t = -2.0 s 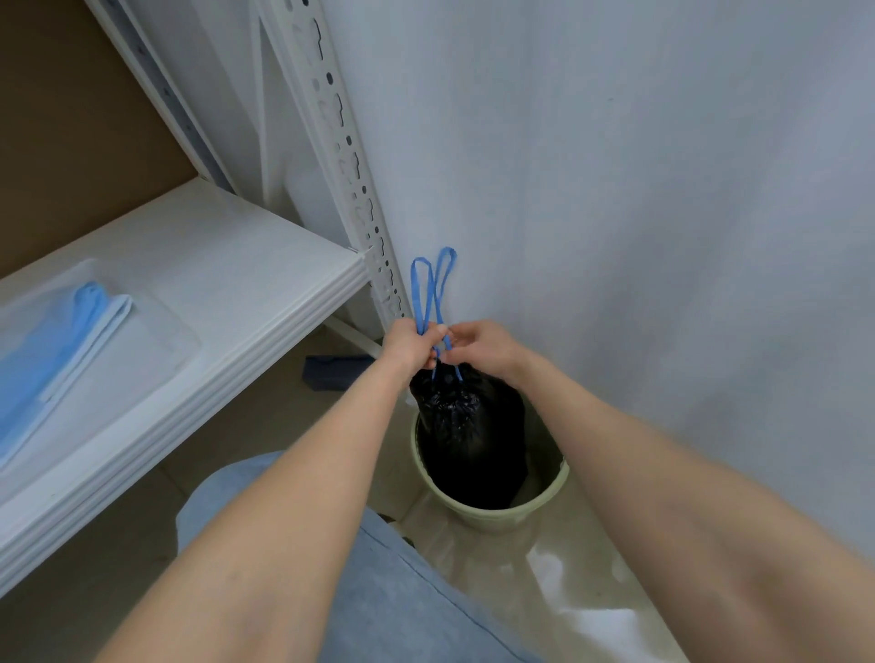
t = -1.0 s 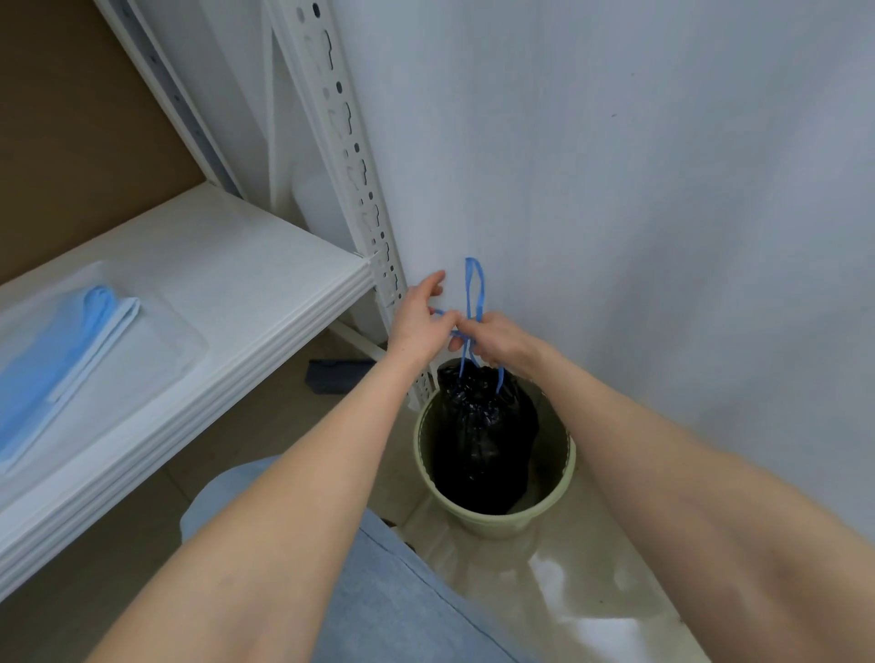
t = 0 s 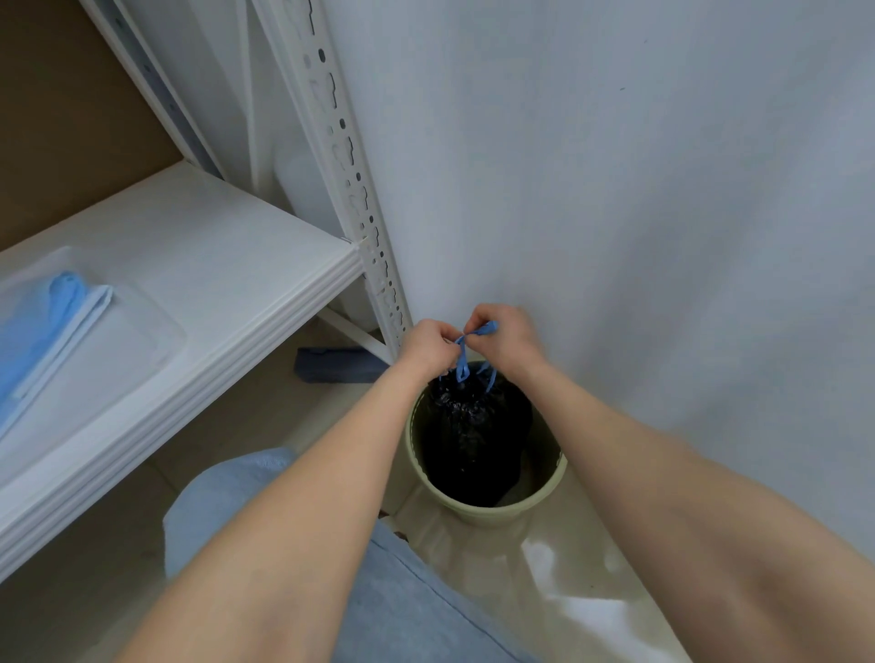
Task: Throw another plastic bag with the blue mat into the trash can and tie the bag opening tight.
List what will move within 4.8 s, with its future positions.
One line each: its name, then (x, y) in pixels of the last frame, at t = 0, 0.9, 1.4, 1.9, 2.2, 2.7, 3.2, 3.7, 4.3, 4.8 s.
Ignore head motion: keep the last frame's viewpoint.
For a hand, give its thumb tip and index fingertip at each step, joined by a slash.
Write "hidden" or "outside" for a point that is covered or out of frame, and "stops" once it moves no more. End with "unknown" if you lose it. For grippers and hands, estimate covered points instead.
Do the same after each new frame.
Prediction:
left hand: (449, 349)/(462, 344) (446, 349)/(440, 341) (415, 356)/(411, 362) (412, 321)/(410, 328) (446, 367)/(443, 346) (446, 375)/(449, 347) (410, 322)/(414, 327) (419, 355)/(400, 366) (395, 327)/(393, 341) (446, 354)/(437, 356)
right hand: (471, 341)/(467, 338) (458, 333)/(459, 332) (488, 360)/(487, 369) (487, 342)/(487, 360) (510, 316)/(489, 324) (518, 320)/(492, 328) (542, 328)/(524, 348) (560, 333)/(540, 356) (499, 409)/(523, 400) (540, 334)/(533, 352)

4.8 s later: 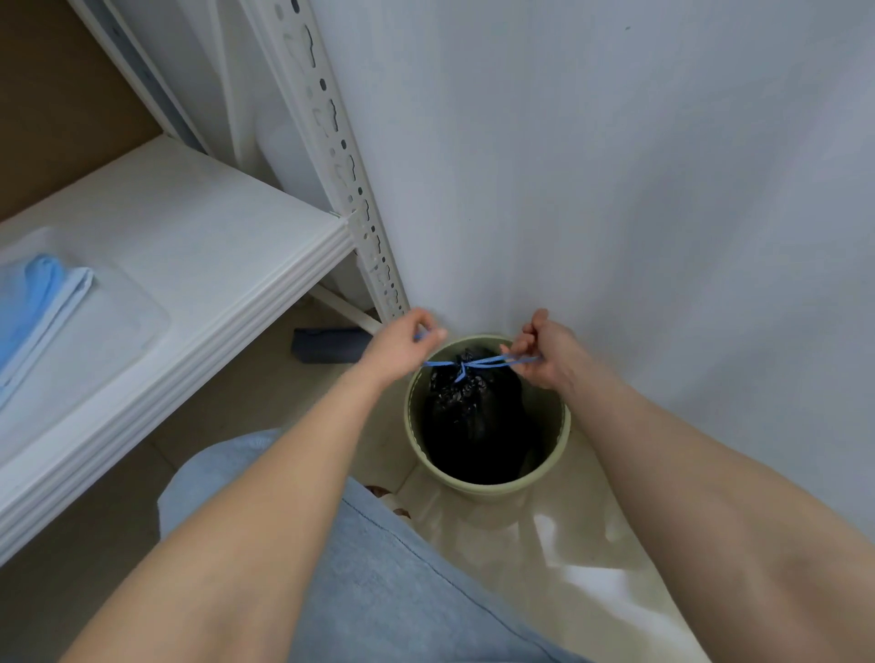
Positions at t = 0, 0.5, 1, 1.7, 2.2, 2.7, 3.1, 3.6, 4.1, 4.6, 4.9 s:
black trash bag with blue drawstrings: (476, 413) (471, 412) (470, 413) (474, 414) (478, 420) (486, 417) stops
left hand: (442, 332)/(433, 334) (427, 380)/(418, 382) (423, 360)/(422, 364) (405, 324)/(413, 320) (453, 317)/(456, 320) (437, 386)/(432, 378) (441, 374)/(436, 378) (442, 351)/(433, 358) (465, 325)/(463, 334) (457, 344)/(466, 345) (440, 356)/(439, 358)
right hand: (539, 309)/(532, 327) (559, 324)/(541, 342) (535, 322)/(520, 322) (541, 301)/(524, 304) (460, 333)/(434, 326) (491, 333)/(486, 344) (511, 339)/(507, 346) (515, 345)/(494, 335) (455, 360)/(462, 360) (461, 340)/(469, 357) (479, 342)/(474, 350)

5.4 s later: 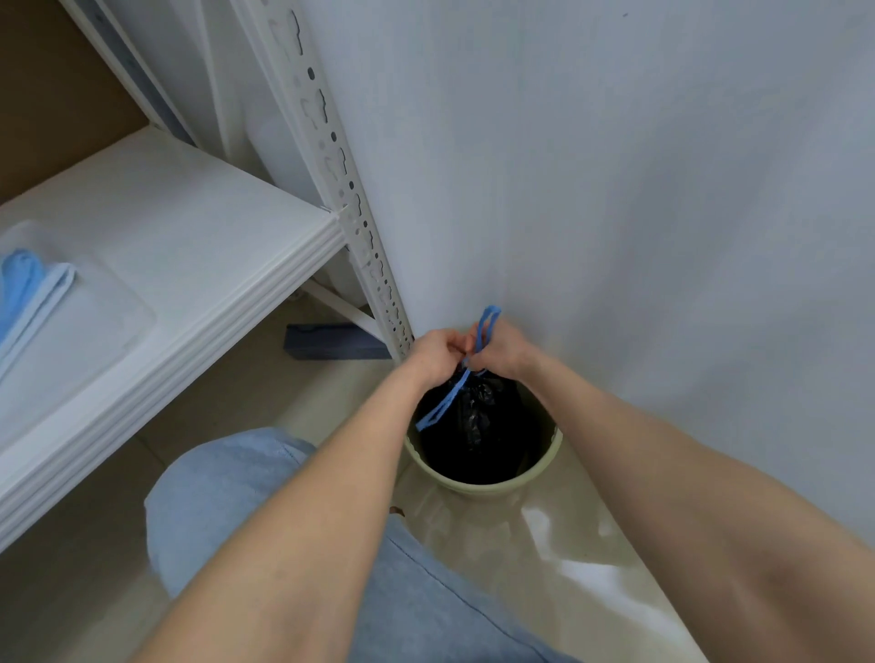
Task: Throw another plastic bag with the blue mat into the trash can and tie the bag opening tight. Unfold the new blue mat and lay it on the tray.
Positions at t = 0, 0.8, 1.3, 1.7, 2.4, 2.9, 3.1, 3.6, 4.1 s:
black trash bag with blue drawstrings: (480, 422) (479, 417) (483, 424) (474, 426) (435, 474) hidden hidden hidden hidden
blue and white mat: (27, 298) (27, 298) (27, 298) (27, 298) (27, 298) (27, 298) (27, 298) outside outside
left hand: (453, 358)/(470, 353) (443, 367)/(439, 368) (456, 389)/(456, 392) (418, 368)/(422, 364) (97, 268)/(102, 251) outside outside outside outside
right hand: (470, 367)/(471, 359) (496, 360)/(496, 365) (475, 364)/(471, 354) (479, 378)/(472, 370) (184, 257)/(171, 201) outside outside outside (1, 314)/(35, 274)

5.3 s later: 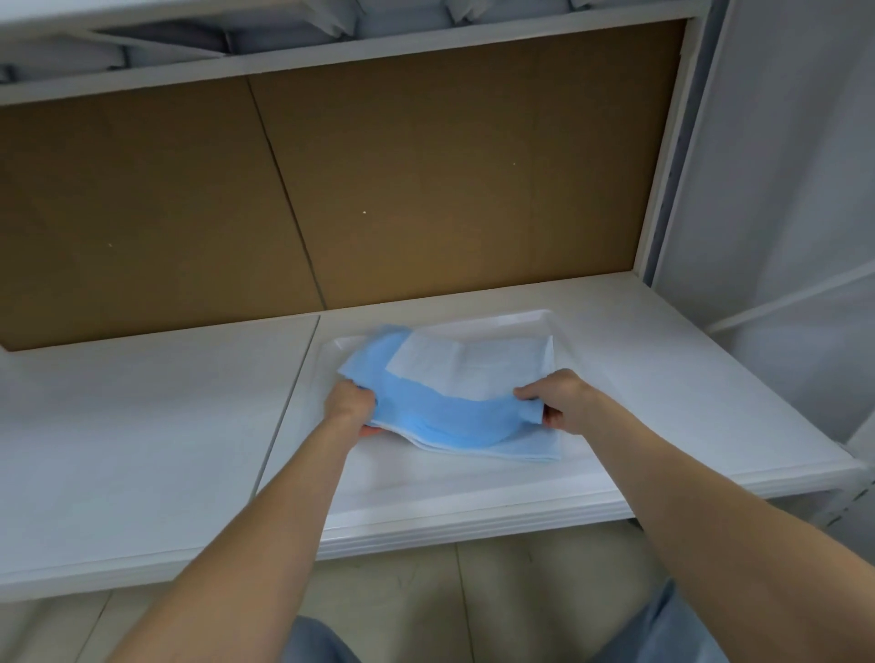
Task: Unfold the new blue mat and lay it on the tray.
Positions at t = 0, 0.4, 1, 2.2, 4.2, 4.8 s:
blue and white mat: (455, 390) (461, 402) (467, 379) (470, 400) (472, 388) (504, 389)
left hand: (372, 395)/(375, 386) (412, 413)/(391, 352) (395, 320)/(397, 326) (383, 371)/(360, 369) (385, 371)/(384, 421) (384, 466)/(383, 459)
right hand: (510, 396)/(518, 395) (517, 335)/(503, 331) (546, 338)/(546, 319) (570, 375)/(572, 377) (419, 436)/(427, 440) (687, 364)/(682, 365)

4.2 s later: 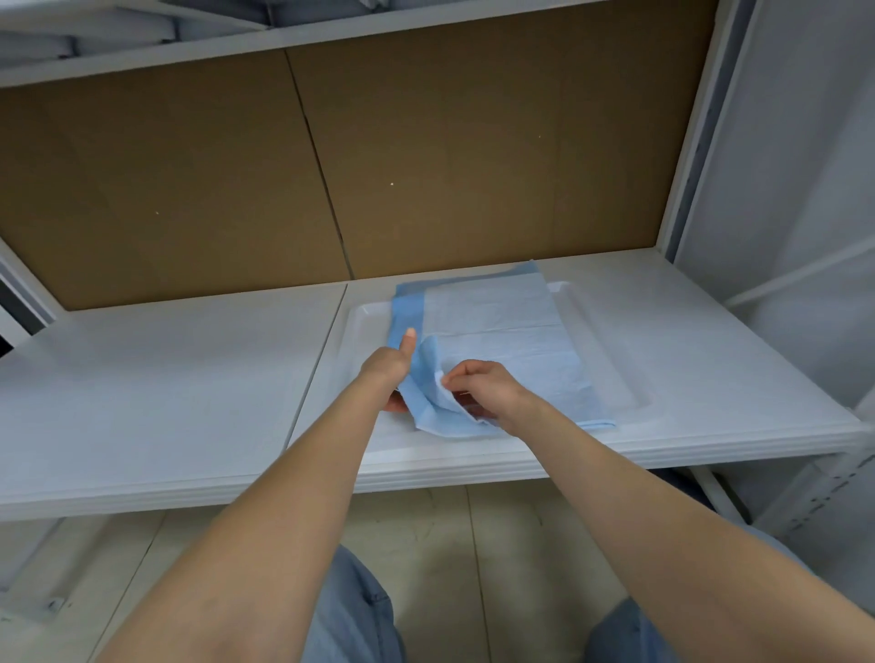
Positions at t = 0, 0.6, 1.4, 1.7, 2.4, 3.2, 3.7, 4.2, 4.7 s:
blue and white mat: (492, 350) (526, 351) (496, 376) (488, 368) (477, 378) (478, 377) (486, 377) (482, 379) (478, 381)
left hand: (412, 327)/(410, 374) (409, 413)/(409, 405) (430, 363)/(419, 354) (404, 385)/(395, 387) (394, 360)/(376, 351) (372, 355)/(367, 353) (370, 367)/(366, 366) (361, 357)/(351, 362) (349, 370)/(333, 329)
right hand: (443, 385)/(450, 388) (701, 324)/(697, 327) (573, 345)/(580, 340) (589, 290)/(577, 286) (602, 332)/(606, 325) (600, 333)/(601, 307) (598, 344)/(600, 325) (596, 351)/(592, 338) (602, 361)/(604, 346)

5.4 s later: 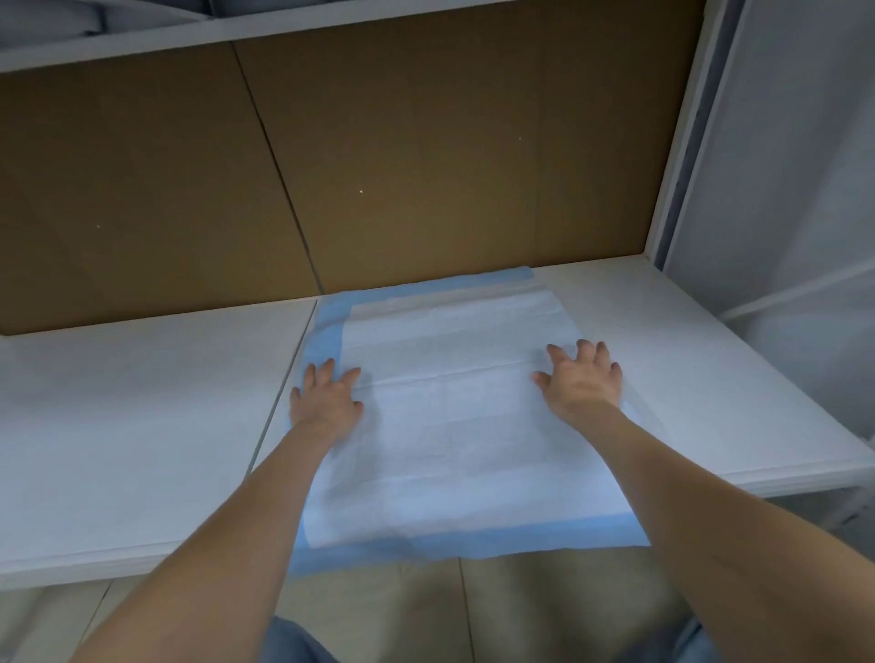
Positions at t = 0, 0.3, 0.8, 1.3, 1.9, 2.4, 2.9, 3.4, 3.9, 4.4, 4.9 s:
blue and white mat: (458, 410) (460, 412) (463, 417) (465, 419) (462, 413) (466, 456) (469, 455) (464, 445) (468, 447) (469, 442) (483, 431)
left hand: (355, 397)/(351, 364) (364, 391)/(353, 368) (335, 412)/(329, 401) (336, 405)/(332, 398) (332, 383)/(306, 375) (322, 409)/(296, 400) (348, 359)/(351, 344) (396, 351)/(401, 343) (392, 341)/(392, 325) (362, 325)/(360, 325) (392, 307)/(397, 307)
right hand: (543, 368)/(557, 344) (550, 371)/(569, 353) (607, 395)/(624, 372) (622, 406)/(624, 379) (597, 361)/(614, 349) (611, 385)/(629, 362) (547, 346)/(557, 329) (525, 339)/(518, 325) (521, 316)/(517, 303) (541, 292)/(532, 297) (540, 281)/(592, 236)

